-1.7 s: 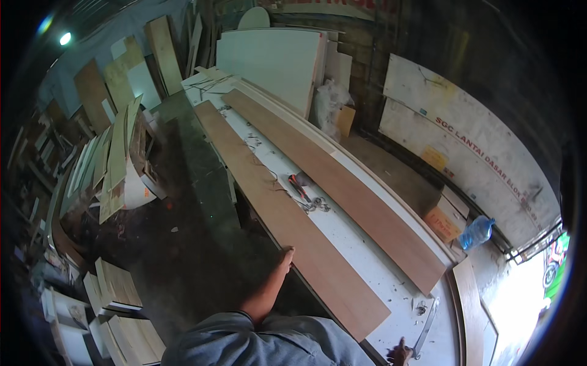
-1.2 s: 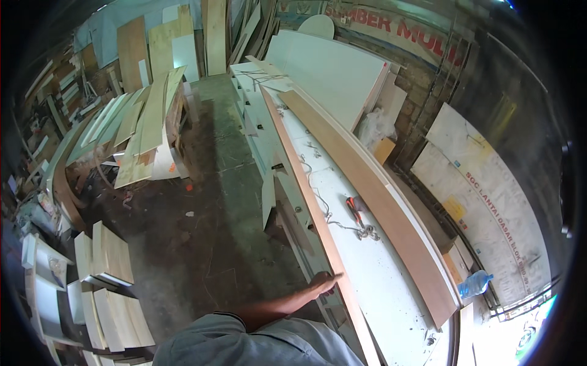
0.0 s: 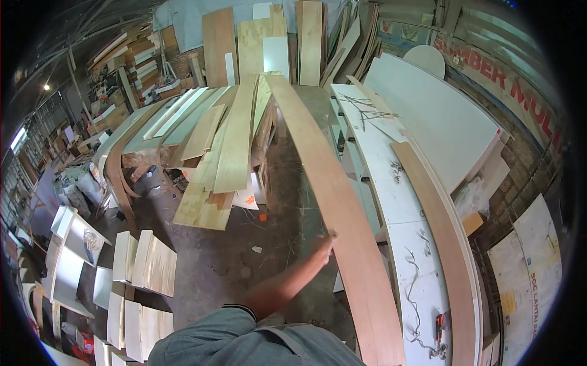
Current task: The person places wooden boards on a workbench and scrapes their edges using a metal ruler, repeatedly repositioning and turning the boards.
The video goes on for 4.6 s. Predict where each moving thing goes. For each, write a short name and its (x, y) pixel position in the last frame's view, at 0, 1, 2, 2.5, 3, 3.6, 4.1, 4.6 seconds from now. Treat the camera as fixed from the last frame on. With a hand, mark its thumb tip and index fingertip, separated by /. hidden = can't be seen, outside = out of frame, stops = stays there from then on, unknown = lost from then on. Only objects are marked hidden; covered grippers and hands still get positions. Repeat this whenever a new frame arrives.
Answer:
long brown plywood board: (336, 203) (250, 140) hidden hidden hidden hidden hidden hidden
long brown plywood board: (447, 238) (447, 238) (447, 238) (447, 238) (448, 307) (445, 304) (450, 310) (457, 315)
long curly trimmed edge strip: (410, 293) (410, 293) (410, 293) (410, 293) (410, 293) (410, 293) (378, 354) hidden
left hand: (336, 231)/(335, 234) (258, 196)/(258, 201) (339, 231)/(336, 231) (430, 270)/(421, 276) (443, 264)/(434, 270) (442, 257)/(439, 260) (450, 251)/(446, 250) (451, 245)/(447, 243)
right hand: (397, 331)/(386, 335) (275, 218)/(273, 218) (285, 363)/(289, 365) outside outside (413, 348)/(421, 345) outside outside

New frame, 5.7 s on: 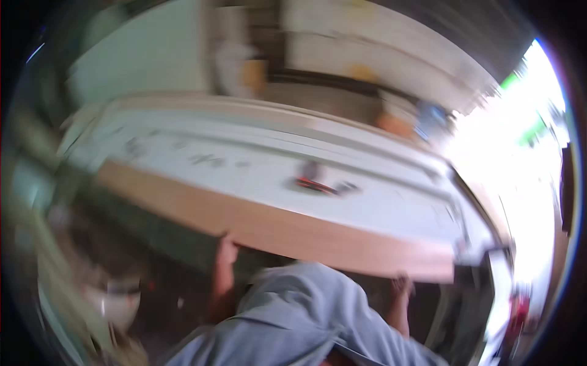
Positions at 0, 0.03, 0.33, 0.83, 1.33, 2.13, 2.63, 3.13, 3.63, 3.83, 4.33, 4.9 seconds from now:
long brown plywood board: (271, 230) (286, 231) (327, 240) (337, 228) (329, 224) (379, 242) (379, 242) (379, 242) (384, 238) (394, 244) (404, 247) (410, 248)
metal try square ruler with red handle: (462, 242) (462, 242) (462, 242) (462, 242) (462, 242) (459, 239) (476, 251) (452, 278) (436, 271) (437, 275) (435, 271) (440, 269)
left hand: (243, 224)/(247, 222) (236, 224)/(242, 222) (234, 208)/(236, 213) (232, 191)/(234, 206) (223, 195)/(233, 208) (337, 296)/(320, 307) (334, 296)/(322, 301) (391, 259)/(381, 265) (442, 238)/(437, 233) stops
right hand: (403, 286)/(399, 283) (399, 282)/(396, 280) (392, 275)/(391, 277) (392, 260)/(390, 263) (386, 272)/(380, 276) (452, 256)/(453, 265) (469, 257)/(465, 259) (445, 295)/(444, 293) (428, 284)/(425, 285) (428, 284)/(425, 286) (428, 278)/(425, 279) (433, 278)/(429, 279)

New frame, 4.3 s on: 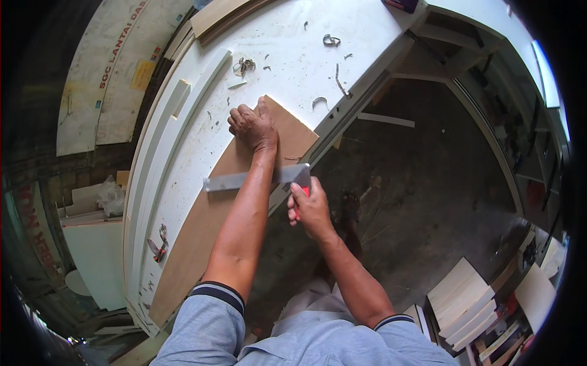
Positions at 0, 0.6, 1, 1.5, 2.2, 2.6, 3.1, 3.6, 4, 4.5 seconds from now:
long brown plywood board: (202, 229) (201, 227) (199, 227) (195, 228) (200, 231) (200, 231) (194, 240) (197, 232) (193, 230) hidden
metal try square ruler with red handle: (275, 176) (280, 164) (285, 162) (281, 160) (412, 211) (486, 230) (275, 160) (240, 150) (219, 161) (219, 163)
left hand: (264, 97)/(252, 109) (269, 96)/(254, 106) (267, 96)/(255, 104) (265, 97)/(253, 105) (276, 115)/(249, 113) (395, 175)/(394, 145) (225, 154)/(218, 160) (229, 154)/(226, 163) (227, 154)/(225, 163) unknown
right hand: (295, 182)/(297, 185) (307, 167)/(309, 170) (318, 162)/(321, 166) (321, 160)/(322, 163) (425, 202)/(420, 200) (479, 227)/(467, 229) (329, 205)/(322, 166) (319, 191)/(303, 160) (319, 199)/(302, 170) (300, 200)/(286, 173)

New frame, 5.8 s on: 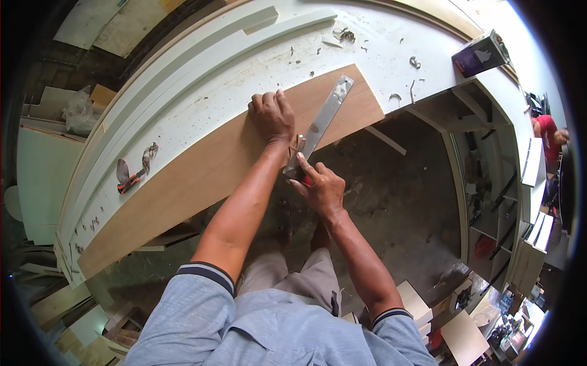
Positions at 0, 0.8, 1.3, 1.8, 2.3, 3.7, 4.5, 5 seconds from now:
long brown plywood board: (213, 165) (195, 176) (192, 176) (183, 183) (176, 189) (154, 204) (145, 212) (139, 218)
metal try square ruler with red handle: (321, 124) (293, 142) (278, 139) (255, 151) (252, 165) (203, 176) (196, 198) (180, 196)
left hand: (279, 90)/(273, 95) (222, 117)/(212, 127) (226, 115)/(213, 124) (225, 116)/(215, 124) (181, 150)/(172, 158) (183, 145)/(173, 153) (154, 177)/(145, 176) (157, 177)/(147, 176)
right hand: (294, 182)/(300, 154) (276, 200)/(277, 172) (259, 199)/(260, 171) (238, 210)/(236, 185) (242, 220)/(239, 195) (195, 228)/(190, 207) (192, 241)/(186, 222) (180, 240)/(173, 222)

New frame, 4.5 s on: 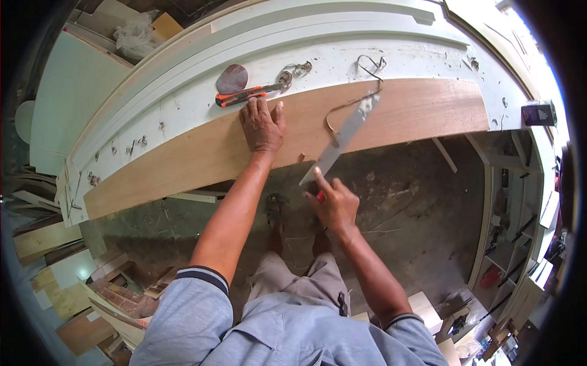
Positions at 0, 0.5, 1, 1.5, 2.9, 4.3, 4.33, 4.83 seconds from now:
long brown plywood board: (284, 131) (279, 134) (273, 131) (258, 138) (233, 142) hidden hidden (204, 154)
metal try square ruler with red handle: (340, 140) (320, 132) (311, 133) (295, 141) (270, 150) (228, 160) (229, 165) (224, 159)
left hand: (284, 99)/(267, 94) (288, 100)/(269, 96) (272, 106)/(257, 99) (245, 111)/(233, 111) (202, 121)/(193, 125) unknown
right hand: (309, 190)/(316, 165) (290, 186)/(295, 160) (279, 185)/(286, 158) (269, 195)/(273, 169) (243, 200)/(246, 175) (209, 206)/(208, 183) (208, 208)/(207, 185) (206, 201)/(208, 179)

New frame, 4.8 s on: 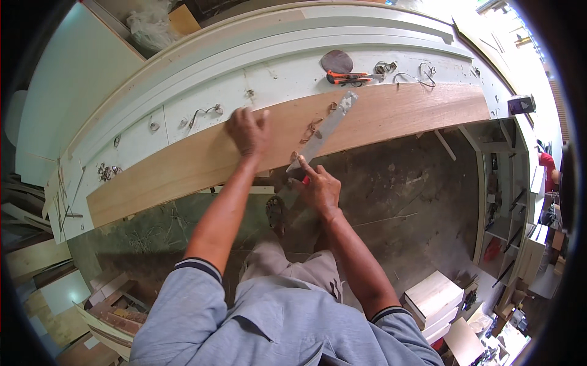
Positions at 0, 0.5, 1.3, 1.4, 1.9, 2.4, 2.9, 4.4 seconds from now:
long brown plywood board: (292, 131) (275, 136) (268, 138) (269, 136) (261, 139) (257, 140) (245, 147) (230, 149)
metal try square ruler with red handle: (322, 135) (313, 138) (291, 138) (291, 137) (278, 145) (267, 143) (264, 146) (229, 154)
left hand: (270, 110)/(253, 106) (251, 114)/(238, 117) (251, 113)/(237, 118) (251, 114)/(237, 119) (252, 115)/(238, 119) (247, 115)/(232, 117) (215, 128)/(203, 132) (217, 126)/(202, 129)
right hand: (294, 182)/(300, 156) (289, 184)/(293, 159) (269, 194)/(271, 168) (268, 195)/(271, 168) (253, 199)/(255, 173) (244, 197)/(243, 171) (239, 198)/(240, 173) (206, 209)/(205, 187)

